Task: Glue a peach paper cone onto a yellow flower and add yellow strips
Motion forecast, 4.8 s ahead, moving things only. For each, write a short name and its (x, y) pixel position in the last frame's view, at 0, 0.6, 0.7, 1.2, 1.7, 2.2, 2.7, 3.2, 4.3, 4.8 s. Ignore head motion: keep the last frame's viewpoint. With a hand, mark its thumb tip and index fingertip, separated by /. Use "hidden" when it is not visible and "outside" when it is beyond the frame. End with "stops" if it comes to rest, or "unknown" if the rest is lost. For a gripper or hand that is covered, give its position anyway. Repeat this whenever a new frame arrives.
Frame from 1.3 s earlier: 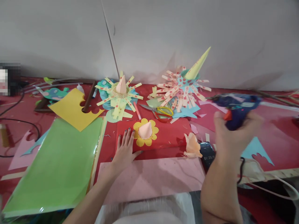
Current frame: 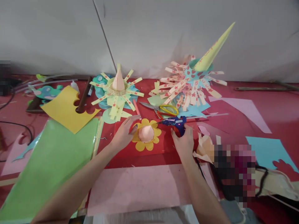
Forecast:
blue hot glue gun: (178, 123) (178, 123) (179, 122) (188, 130) (185, 135) (177, 142) (173, 140) (174, 140) (177, 137) (183, 135)
left hand: (136, 125)/(141, 119) (145, 145)/(148, 145) (144, 145)/(149, 144) (148, 148)/(149, 146) (143, 147)/(146, 149) (142, 142)/(141, 144) stops
right hand: (173, 128)/(181, 125) (172, 127)/(181, 125) (172, 128)/(182, 125) (179, 135)/(192, 131) (178, 141)/(189, 136) (173, 149)/(180, 145) (172, 148)/(176, 143) (174, 148)/(178, 143) (177, 144)/(181, 140) (179, 143)/(187, 139)

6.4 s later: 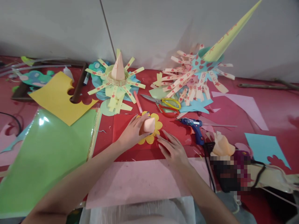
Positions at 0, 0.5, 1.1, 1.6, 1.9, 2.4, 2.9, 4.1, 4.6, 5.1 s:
left hand: (151, 132)/(150, 117) (151, 132)/(150, 117) (151, 132)/(149, 116) (151, 133)/(149, 116) (151, 132)/(150, 116) (150, 132)/(150, 117) (150, 132)/(150, 117) (152, 132)/(155, 123) (150, 135)/(155, 133) (144, 131)/(149, 131)
right hand: (161, 145)/(156, 140) (162, 145)/(157, 139) (158, 144)/(156, 132) (158, 145)/(155, 134) (155, 149)/(152, 137) (157, 146)/(154, 136) (157, 144)/(156, 131) unknown

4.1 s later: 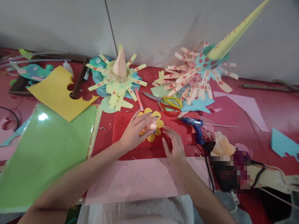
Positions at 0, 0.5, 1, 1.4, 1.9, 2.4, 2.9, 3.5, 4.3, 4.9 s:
yellow paper flower with peach cone: (149, 125) (150, 125) (149, 123) (149, 119) (150, 123) (147, 116) (146, 121) (148, 124) stops
left hand: (153, 130)/(157, 121) (152, 133)/(157, 131) (145, 129)/(151, 129) (135, 116)/(142, 115) (150, 123)/(153, 117) (141, 114)/(146, 108) (142, 115)/(147, 109) (148, 127)/(151, 114) (149, 140)/(152, 139) (153, 137)/(152, 135)

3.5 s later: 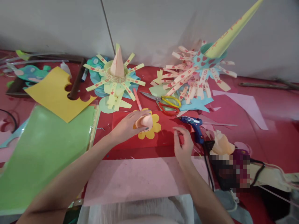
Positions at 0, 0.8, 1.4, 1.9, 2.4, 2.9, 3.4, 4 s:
left hand: (147, 127)/(149, 114) (147, 140)/(151, 139) (152, 137)/(150, 134) (150, 136)/(151, 134) (147, 136)/(149, 137) (147, 136)/(149, 138) (147, 136)/(147, 139) (147, 135)/(150, 136)
right hand: (176, 133)/(174, 128) (205, 130)/(206, 126) (189, 126)/(199, 126) (190, 127)/(197, 127) (170, 143)/(168, 144) (156, 152)/(154, 150) (157, 155)/(156, 154) (156, 154)/(153, 149)

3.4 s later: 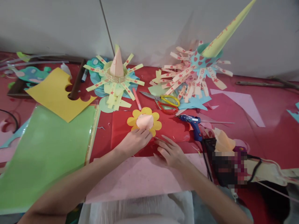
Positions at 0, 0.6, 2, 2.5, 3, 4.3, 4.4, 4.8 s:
blue hot glue gun: (193, 122) (193, 122) (176, 124) (175, 125) (174, 125) (177, 124) stops
left hand: (146, 135)/(147, 137) (147, 133)/(149, 134) (146, 130)/(146, 132) stops
right hand: (156, 152)/(156, 151) (155, 151)/(152, 147) (174, 132)/(181, 128) (174, 133)/(179, 128) (175, 133)/(179, 128) (177, 133)/(181, 128) (177, 132)/(181, 127) (174, 132)/(182, 127)

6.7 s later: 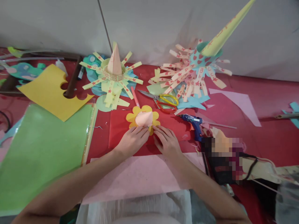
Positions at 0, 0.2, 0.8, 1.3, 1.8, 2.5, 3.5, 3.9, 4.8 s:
yellow paper flower with peach cone: (143, 120) (143, 120) (143, 120) (144, 120) (143, 120) (144, 120) (147, 121) (148, 121) (151, 122)
left hand: (146, 134)/(148, 132) (146, 134)/(148, 133) (148, 134)/(146, 136) (148, 134)/(146, 136) (148, 134)/(146, 136) (130, 116)/(131, 122) (147, 114)/(147, 114) (152, 111)/(153, 110) (150, 108)/(151, 110)
right hand: (157, 138)/(152, 131) (155, 139)/(151, 132) (152, 141)/(148, 134) (153, 141)/(148, 134) (155, 138)/(152, 130) (150, 143)/(148, 136) (153, 142)/(152, 134) (148, 146)/(148, 134) (177, 131)/(173, 128)

